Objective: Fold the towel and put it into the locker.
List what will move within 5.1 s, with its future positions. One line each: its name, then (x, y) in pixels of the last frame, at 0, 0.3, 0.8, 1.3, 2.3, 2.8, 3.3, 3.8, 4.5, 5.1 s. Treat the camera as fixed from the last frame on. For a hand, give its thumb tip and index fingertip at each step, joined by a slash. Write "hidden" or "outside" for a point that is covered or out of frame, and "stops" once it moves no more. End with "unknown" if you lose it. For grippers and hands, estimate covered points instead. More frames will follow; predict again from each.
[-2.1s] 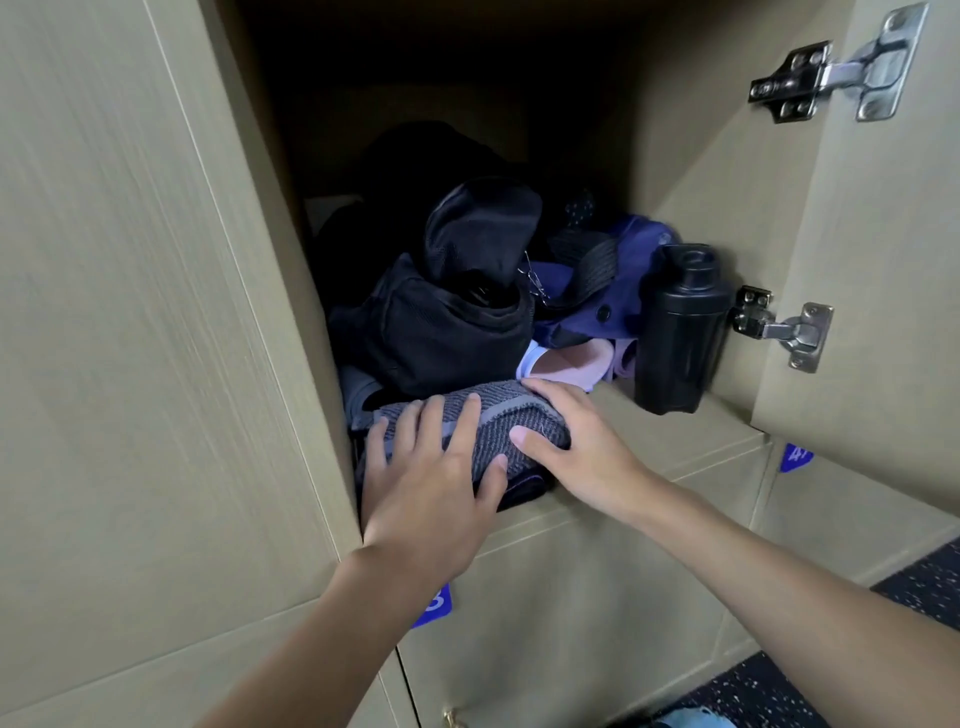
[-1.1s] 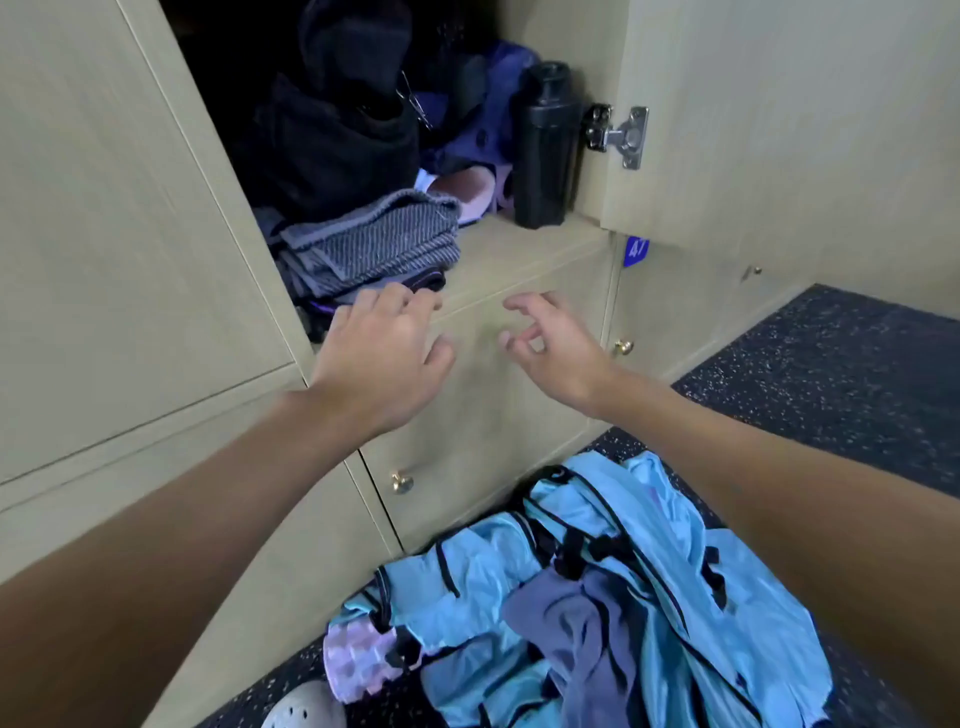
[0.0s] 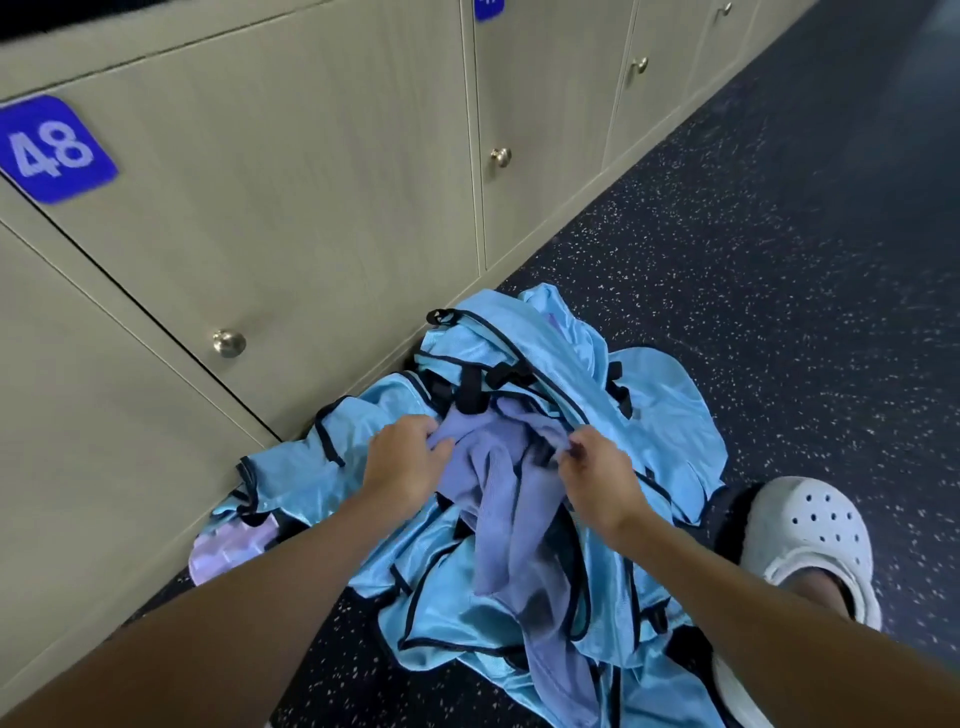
periwinkle yoga towel: (510, 510) (502, 497) (462, 599) (483, 558) (440, 338) hidden hidden hidden hidden hidden
left hand: (441, 439)/(423, 455) (395, 375)/(386, 402) (345, 443)/(316, 414) (408, 548)/(371, 562) (272, 164)/(272, 224) outside outside outside outside outside
right hand: (571, 452)/(573, 466) (609, 358)/(604, 370) (624, 407)/(650, 362) (585, 542)/(600, 543) (613, 189)/(609, 223) outside outside outside outside outside

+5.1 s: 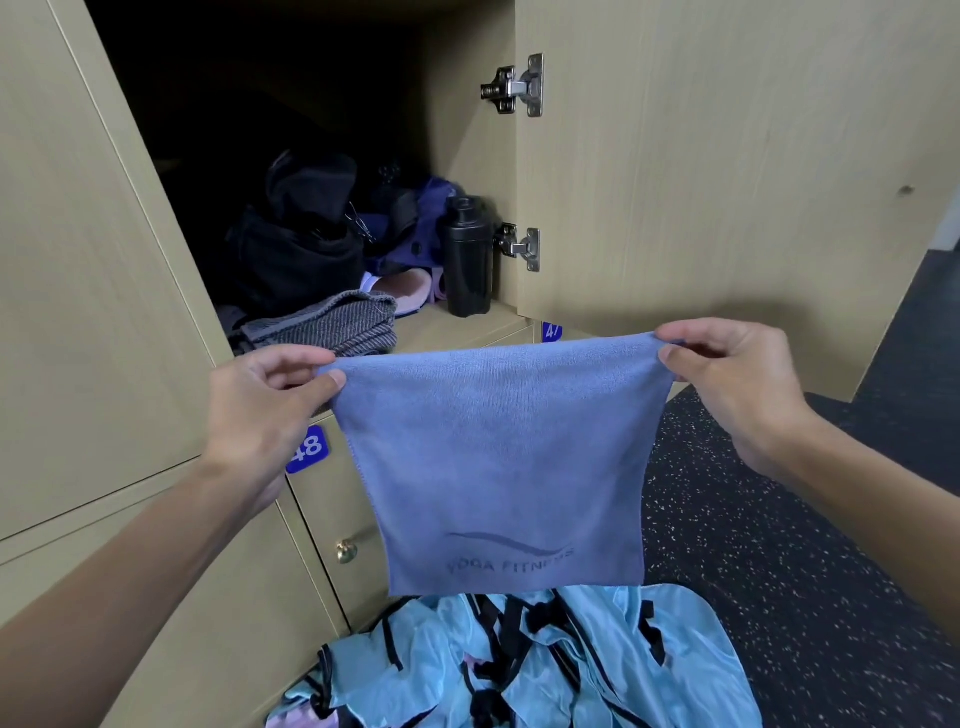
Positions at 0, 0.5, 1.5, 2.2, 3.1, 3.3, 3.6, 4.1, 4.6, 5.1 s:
periwinkle yoga towel: (507, 462) (500, 469) (613, 536) (539, 486) (504, 444) (483, 488) (494, 531) (481, 523) (488, 532) (513, 474)
left hand: (338, 375)/(333, 357) (329, 366)/(336, 357) (496, 468)/(496, 432) (425, 437)/(421, 457) (407, 378)/(392, 350) (434, 383)/(413, 354) (421, 399)/(437, 396) (483, 426)/(504, 415) (431, 409)/(462, 422) (418, 386)/(439, 369)
right hand: (662, 346)/(657, 330) (655, 354)/(650, 337) (574, 387)/(563, 397) (623, 346)/(614, 358) (654, 320)/(645, 305) (589, 353)/(575, 354) (571, 394)/(550, 400) (539, 450)/(480, 408) (533, 471)/(536, 477) (550, 380)/(573, 323)

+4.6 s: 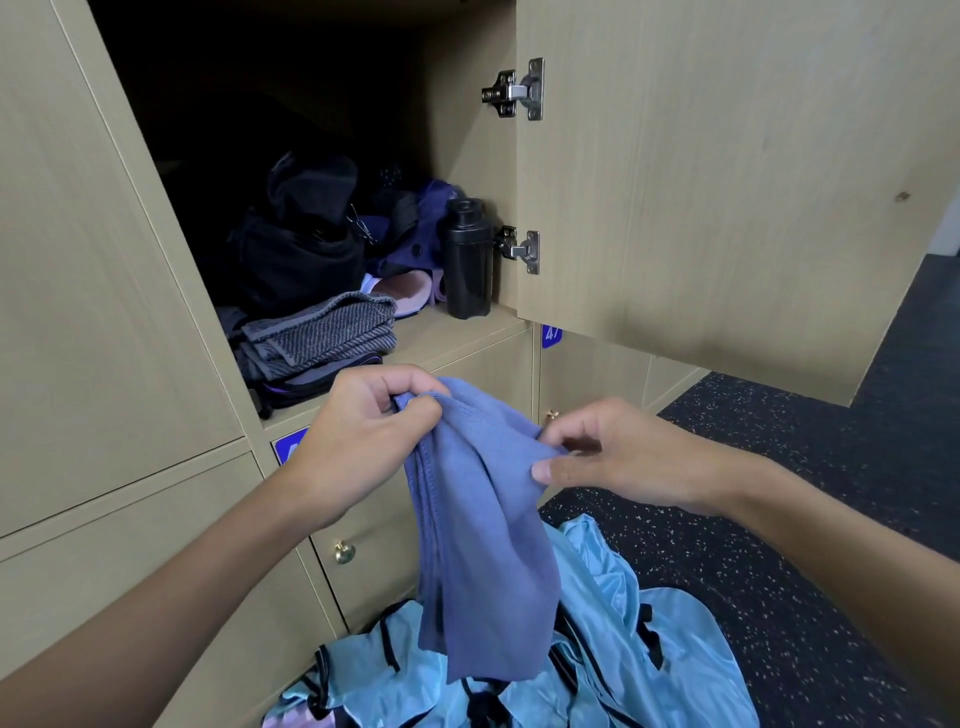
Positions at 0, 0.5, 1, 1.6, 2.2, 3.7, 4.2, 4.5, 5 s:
periwinkle yoga towel: (483, 533) (509, 476) (490, 481) (496, 462) (473, 453) (373, 341) (325, 309) (331, 322) (320, 328)
left hand: (428, 410)/(458, 423) (415, 388)/(436, 371) (445, 370)/(375, 296) (460, 425)/(454, 384) (404, 339)/(402, 374) (318, 310)/(299, 296) (306, 297)/(260, 268) (312, 299)/(282, 290) (315, 319)/(272, 317)
right hand: (528, 473)/(532, 479) (546, 382)/(569, 326) (522, 410)/(567, 300) (528, 439)/(539, 353) (509, 436)/(546, 320) (409, 327)/(417, 287) (349, 286)/(353, 254) (344, 299)/(359, 295) (338, 318)/(341, 288)

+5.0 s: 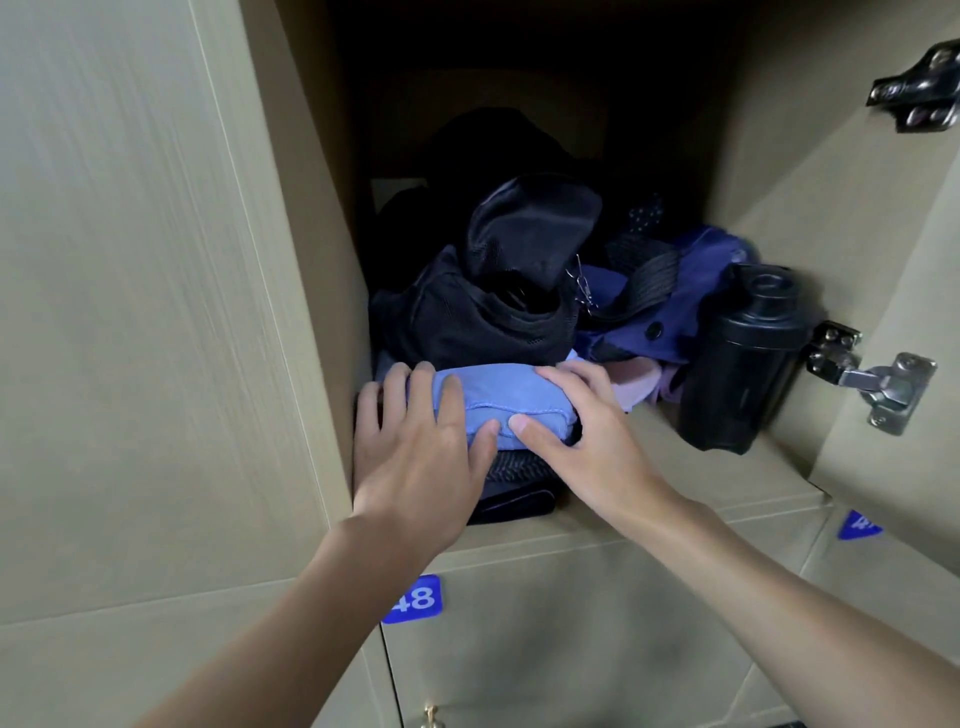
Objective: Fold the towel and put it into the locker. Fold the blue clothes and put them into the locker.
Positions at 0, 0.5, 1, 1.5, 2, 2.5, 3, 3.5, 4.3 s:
periwinkle yoga towel: (492, 402) (495, 395) (517, 381) (488, 384) stops
left hand: (479, 416)/(433, 392) (478, 409)/(427, 401) (497, 411)/(461, 368) outside outside outside outside unknown
right hand: (511, 420)/(528, 372) (509, 417)/(532, 365) (536, 432)/(581, 373) outside outside outside outside unknown

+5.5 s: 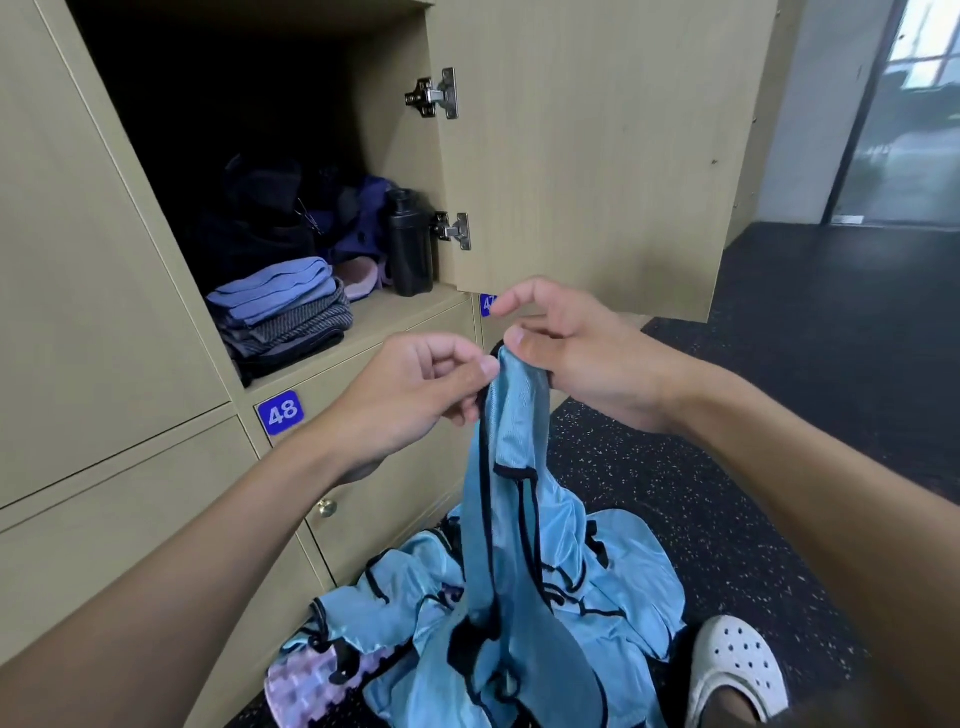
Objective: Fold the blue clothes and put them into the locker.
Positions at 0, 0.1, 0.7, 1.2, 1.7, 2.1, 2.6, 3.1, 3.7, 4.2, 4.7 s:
light blue vest with black trim: (510, 555) (512, 555) (482, 526) (478, 529) (461, 524) (475, 518) (450, 524) (428, 517) (463, 493) (477, 516) (440, 553)
left hand: (497, 364)/(500, 384) (484, 353)/(494, 374) (429, 323)/(435, 334) (463, 363)/(472, 368) (453, 364)/(453, 334) (449, 370)/(433, 358) (434, 312)/(438, 336) (434, 299)/(416, 320) (469, 352)/(439, 313) (424, 361)/(433, 368) (485, 429)/(487, 421)
right hand: (502, 336)/(484, 321) (498, 342)/(489, 310) (495, 395)/(506, 396) (519, 355)/(482, 334) (503, 368)/(491, 373) (524, 344)/(490, 303) (470, 376)/(461, 357) (440, 395)/(443, 388) (478, 381)/(484, 394) (479, 423)/(492, 422) (466, 425)/(480, 420)

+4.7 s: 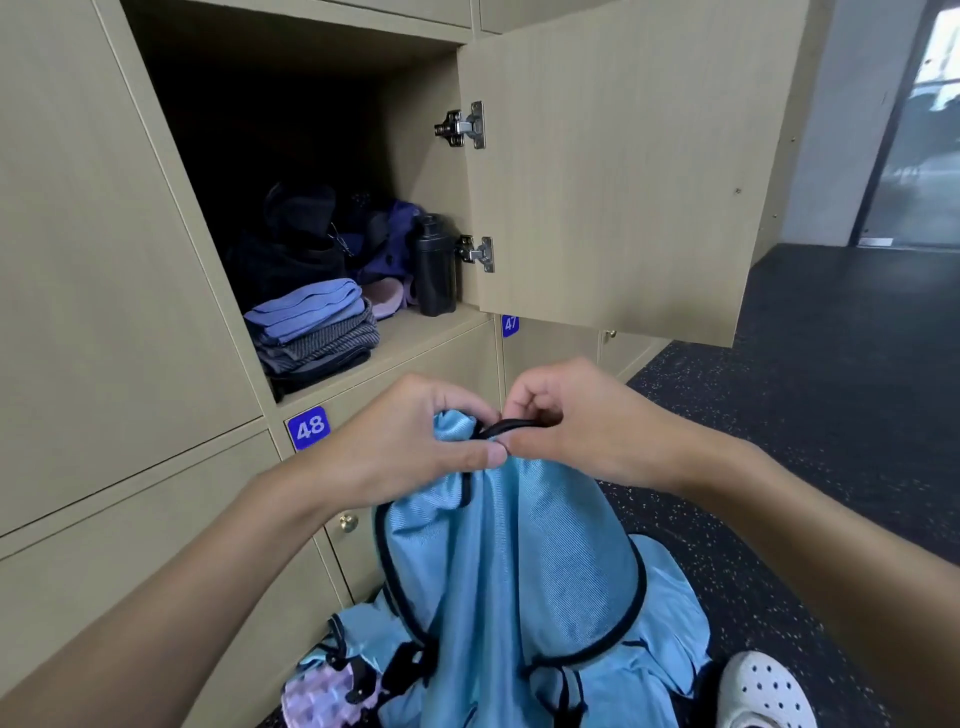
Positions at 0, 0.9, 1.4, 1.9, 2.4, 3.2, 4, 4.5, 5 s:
light blue vest with black trim: (502, 570) (458, 520) (472, 556) (470, 541) (465, 540) (450, 549) (484, 541) (488, 535) (530, 517)
left hand: (513, 451)/(515, 443) (467, 404)/(457, 415) (527, 417)/(534, 405) (468, 367)/(468, 366) (465, 359)/(454, 348) (486, 384)/(486, 391) (450, 357)/(483, 339) (464, 364)/(460, 351) (478, 373)/(471, 380)
right hand: (494, 446)/(508, 441) (532, 392)/(517, 383) (512, 419)/(502, 363) (531, 387)/(524, 365) (533, 392)/(499, 394) (510, 410)/(510, 413) (493, 388)/(484, 397) (488, 375)/(491, 395) (500, 330)/(528, 356)

